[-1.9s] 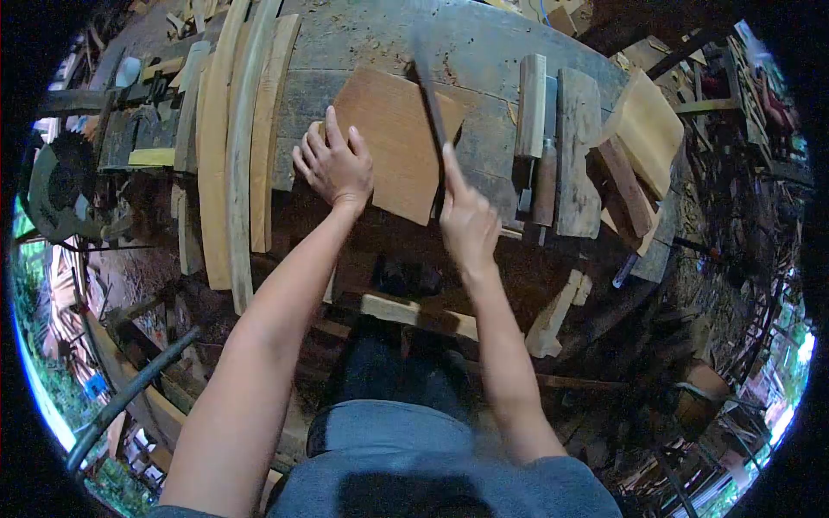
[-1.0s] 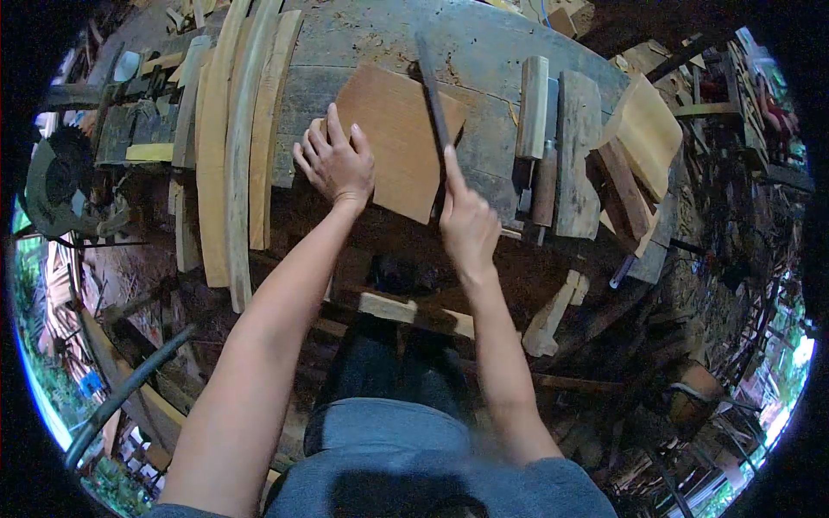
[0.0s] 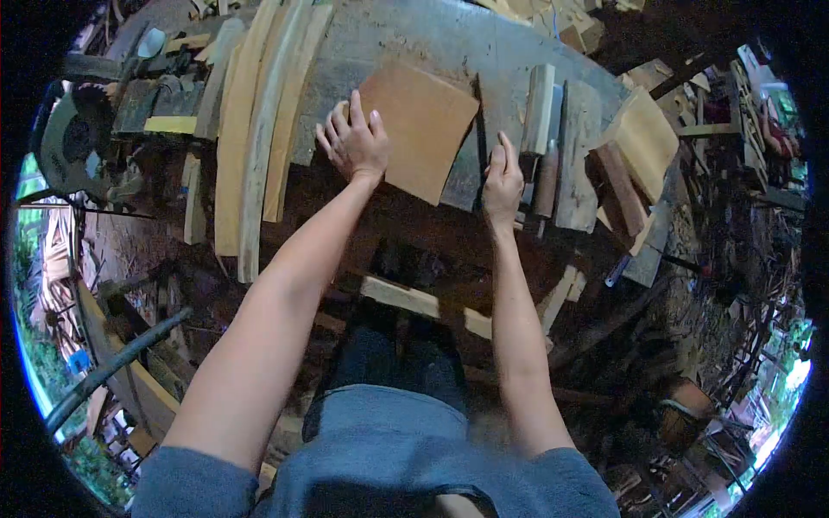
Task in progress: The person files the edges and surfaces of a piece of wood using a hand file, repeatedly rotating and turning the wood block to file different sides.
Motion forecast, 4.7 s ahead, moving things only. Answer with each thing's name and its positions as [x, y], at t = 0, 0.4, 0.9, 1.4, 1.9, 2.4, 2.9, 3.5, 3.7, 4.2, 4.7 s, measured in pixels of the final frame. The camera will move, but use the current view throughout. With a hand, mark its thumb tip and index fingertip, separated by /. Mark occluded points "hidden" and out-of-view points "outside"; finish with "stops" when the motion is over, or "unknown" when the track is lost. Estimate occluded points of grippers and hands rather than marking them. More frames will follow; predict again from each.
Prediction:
flat brown wooden board: [412, 128] [398, 127] [397, 119] [369, 92] [392, 118] [402, 131] [408, 128] [398, 125] stops
long metal hand file: [490, 110] [480, 171] [544, 210] [556, 219] [537, 223] [518, 212] [471, 161] [433, 89] [428, 111] [430, 91] [433, 89]
left hand: [375, 111]/[353, 91] [386, 184]/[362, 184] [412, 150]/[398, 172] [342, 127]/[337, 129] [351, 162]/[329, 126] [344, 127]/[342, 126] [384, 115]/[369, 85] [395, 115]/[371, 86] stops
right hand: [498, 147]/[500, 137] [498, 229]/[497, 209] [546, 264]/[543, 241] [552, 274]/[555, 247] [535, 278]/[535, 257] [521, 268]/[529, 240] [489, 234]/[500, 202] [461, 172]/[457, 134] [457, 199]/[452, 158] [456, 176]/[453, 135] [455, 167]/[457, 129]

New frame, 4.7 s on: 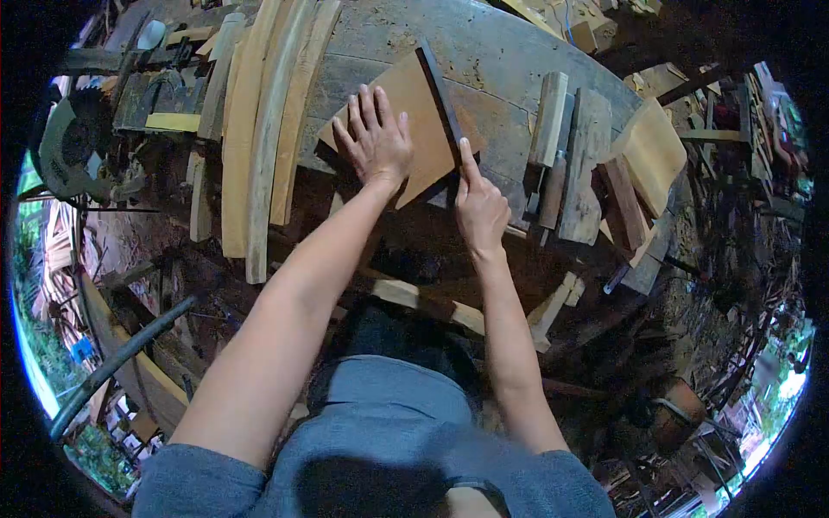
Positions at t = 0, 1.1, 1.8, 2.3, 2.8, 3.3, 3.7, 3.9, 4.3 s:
long metal hand file: [443, 96] [462, 98] [448, 119] [446, 108] [444, 89] [447, 87] [449, 96] [432, 124] [423, 132]
right hand: [462, 175]/[466, 139] [480, 179]/[482, 142] [470, 207]/[469, 171] [466, 191]/[465, 155] [464, 170]/[464, 129] [466, 170]/[466, 132] [464, 180]/[465, 141] [457, 208]/[456, 171] [448, 217]/[448, 180]

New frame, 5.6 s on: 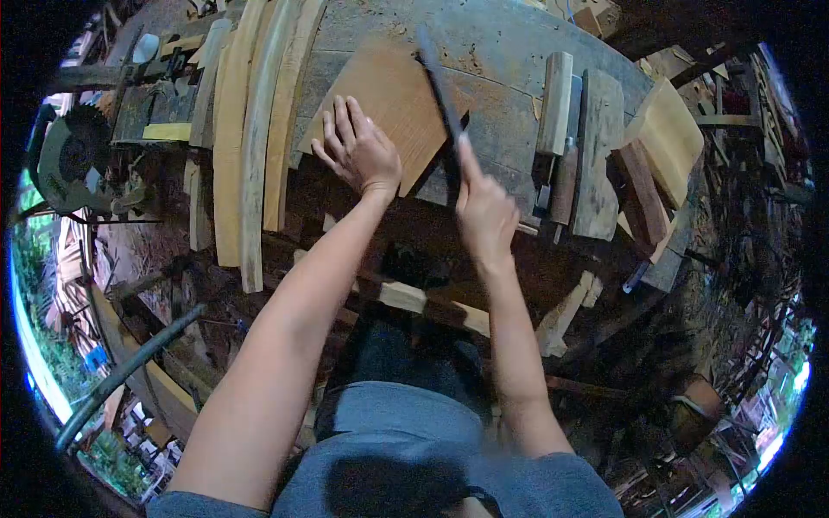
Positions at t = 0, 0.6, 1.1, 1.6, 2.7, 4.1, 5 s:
long metal hand file: [443, 88] [440, 68] [436, 77] [431, 86] [432, 87] [457, 61] [455, 59]
right hand: [465, 178]/[465, 136] [462, 151]/[463, 111] [458, 166]/[457, 121] [455, 180]/[456, 136] [450, 180]/[452, 135] [473, 141]/[477, 102] [471, 139]/[474, 102]

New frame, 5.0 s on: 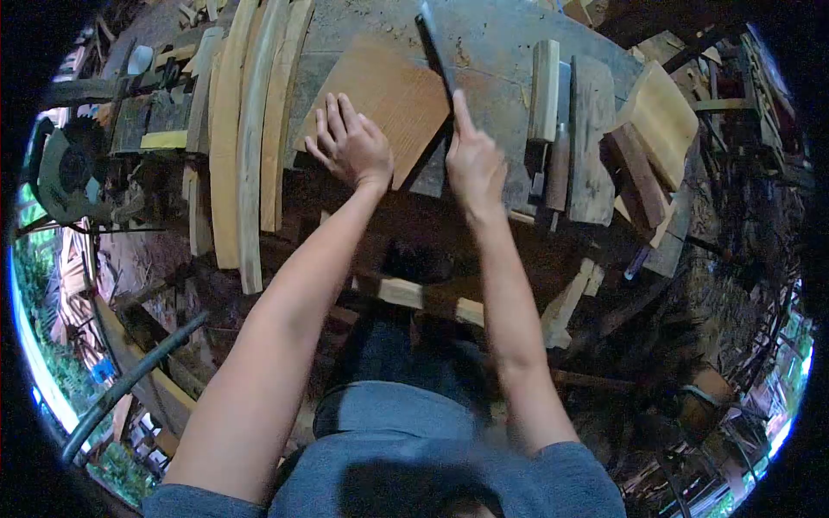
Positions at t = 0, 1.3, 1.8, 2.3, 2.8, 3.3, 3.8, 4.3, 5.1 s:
flat brown wooden board: hidden [363, 104] [360, 114] [365, 115] [402, 163] [390, 135] stops
long metal hand file: [440, 52] [486, 82] [478, 81] [478, 84] [486, 83] [485, 83] [388, 119] [415, 99] [425, 114]
right hand: [461, 130]/[462, 93] [496, 140]/[498, 121] [491, 138]/[495, 118] [492, 139]/[495, 118] [495, 135]/[497, 117] [497, 136]/[502, 117] [449, 207]/[428, 164] [449, 182]/[439, 136] [457, 212]/[450, 167]

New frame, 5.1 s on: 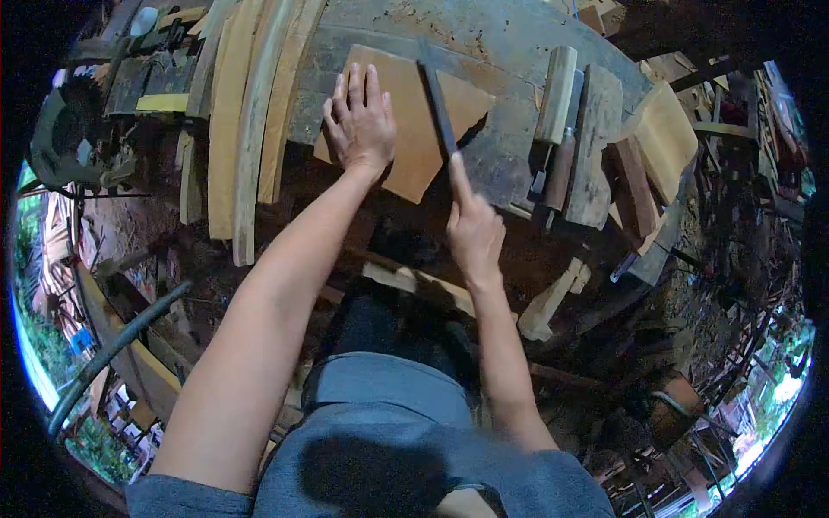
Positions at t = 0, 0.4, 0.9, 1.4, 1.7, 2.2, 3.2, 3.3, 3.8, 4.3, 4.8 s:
long metal hand file: [439, 101] [450, 93] [476, 68] [476, 52] [474, 64] [475, 57] [442, 89] [456, 60] [465, 46] [460, 57] [456, 46]
right hand: [459, 200]/[458, 156] [461, 184]/[467, 145] [478, 153]/[490, 112] [479, 127]/[489, 92] [478, 148]/[489, 106] [479, 141]/[488, 100] [459, 178]/[461, 142] [471, 141]/[473, 108] [473, 123]/[482, 87] [471, 145]/[477, 105] [465, 128]/[474, 92]

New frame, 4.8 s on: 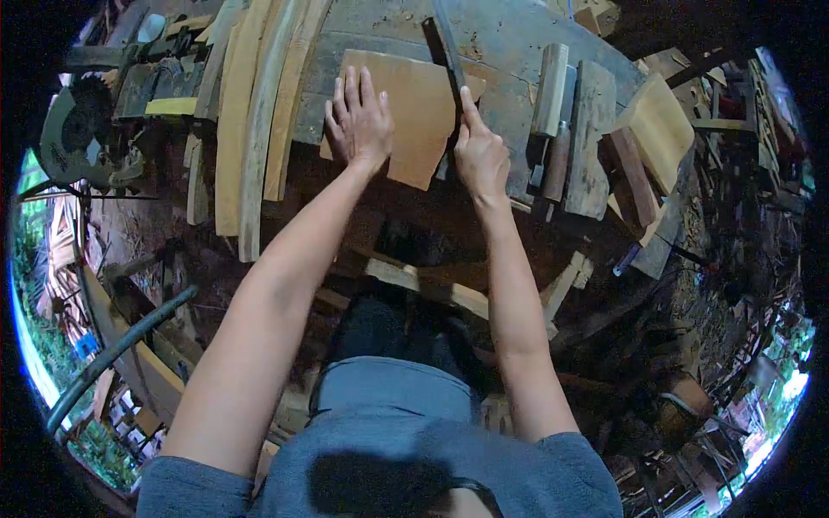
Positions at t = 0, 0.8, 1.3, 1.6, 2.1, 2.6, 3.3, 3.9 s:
long metal hand file: [451, 47] [407, 102] [399, 86] [412, 44] [420, 57] [425, 61] [417, 82] [448, 52]
left hand: [383, 94]/[364, 69] [369, 111]/[352, 85] [371, 111]/[352, 85] [374, 108]/[355, 81] [373, 91]/[354, 65] stops
right hand: [463, 124]/[469, 89] [445, 184]/[434, 142] [442, 173]/[431, 131] [441, 115]/[440, 79] [442, 132]/[442, 94] [444, 137]/[446, 96] [448, 166]/[444, 123] [462, 128]/[465, 93]

